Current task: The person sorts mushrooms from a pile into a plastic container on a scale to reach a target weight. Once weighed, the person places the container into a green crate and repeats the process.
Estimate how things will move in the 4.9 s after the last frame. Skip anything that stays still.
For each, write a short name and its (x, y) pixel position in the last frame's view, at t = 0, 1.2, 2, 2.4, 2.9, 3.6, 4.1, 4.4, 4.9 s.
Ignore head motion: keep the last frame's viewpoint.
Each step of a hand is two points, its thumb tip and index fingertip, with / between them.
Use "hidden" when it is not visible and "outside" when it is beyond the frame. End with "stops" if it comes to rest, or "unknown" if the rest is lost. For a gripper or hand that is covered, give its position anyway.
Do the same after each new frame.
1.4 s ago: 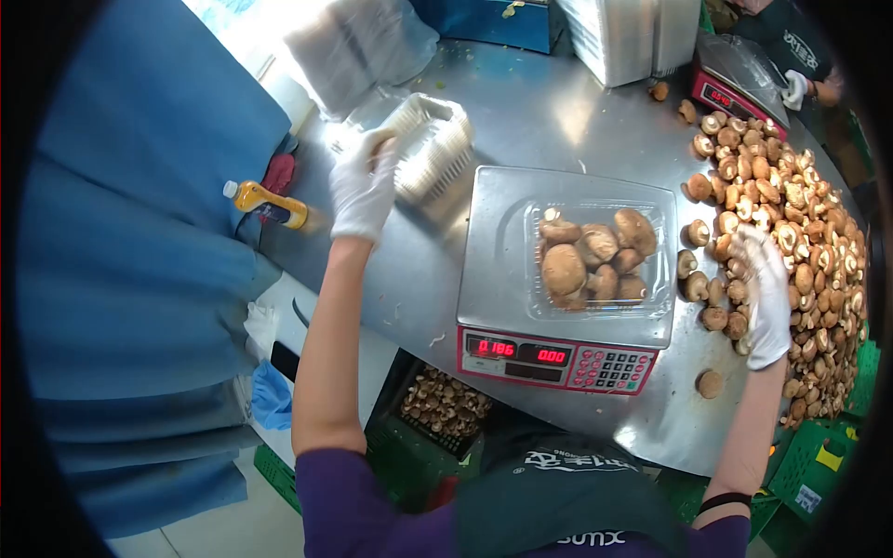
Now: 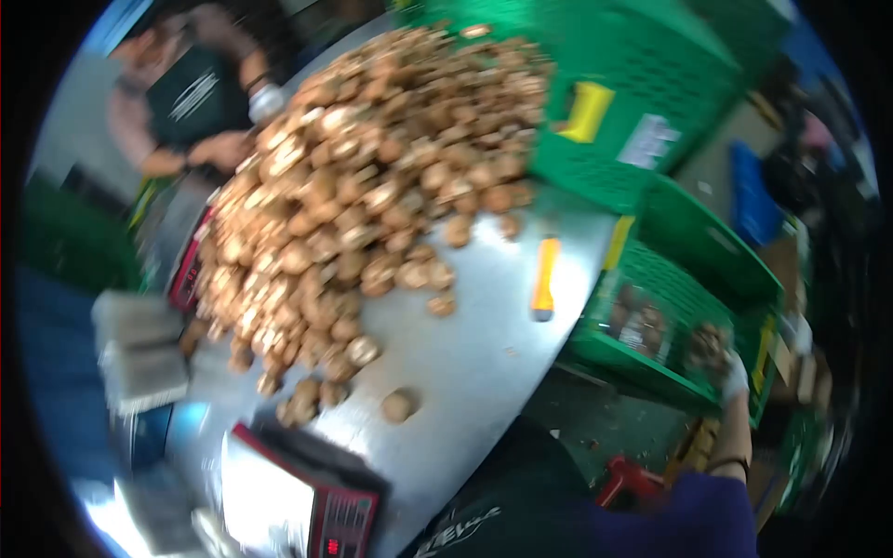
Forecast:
clear plastic clamshell container: (709, 352) (649, 337) hidden hidden hidden hidden hidden hidden hidden
handful of brown mushrooms: hidden hidden (373, 311) (380, 335) (389, 371) (393, 398) (400, 408) (384, 389) (379, 377)
left hand: (298, 552)/(288, 547) (424, 284)/(395, 248) (337, 258)/(314, 226) (402, 358)/(381, 328) (428, 394)/(401, 364) (441, 427)/(399, 397) (454, 455)/(378, 433) (429, 419)/(357, 383) (419, 406)/(374, 370)
right hand: (723, 347)/(718, 342) (599, 296)/(593, 277) (389, 286)/(387, 238) (398, 330)/(383, 293) (406, 383)/(388, 355) (410, 407)/(391, 380) (427, 376)/(421, 337) (389, 369)/(381, 336) (379, 370)/(378, 322)

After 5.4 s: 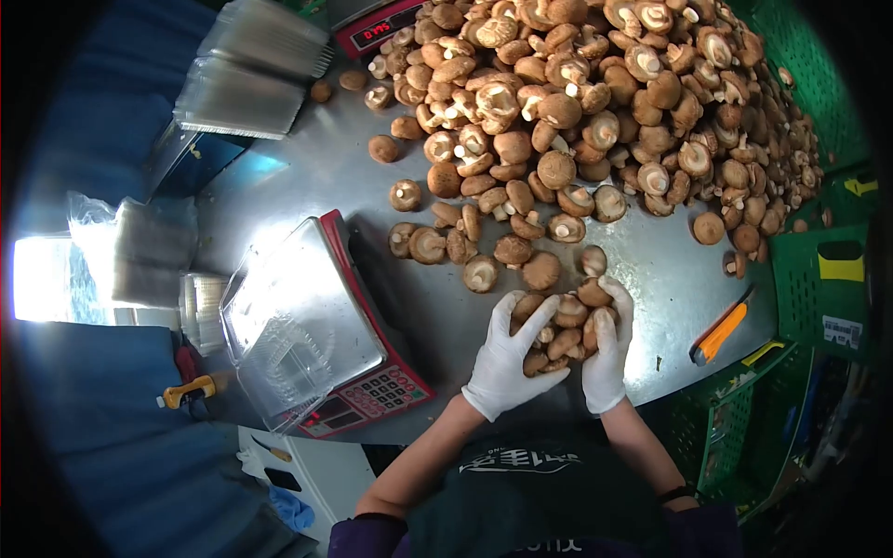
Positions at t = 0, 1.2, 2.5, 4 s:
handful of brown mushrooms: (560, 329) (296, 349) (284, 365) (292, 338)
left hand: (561, 371)/(554, 299) (289, 396)/(242, 363) (234, 391)/(229, 379) (253, 371)/(227, 339)
right hand: (596, 315)/(602, 283) (272, 371)/(243, 336) (227, 379)/(225, 350) (273, 381)/(258, 347)

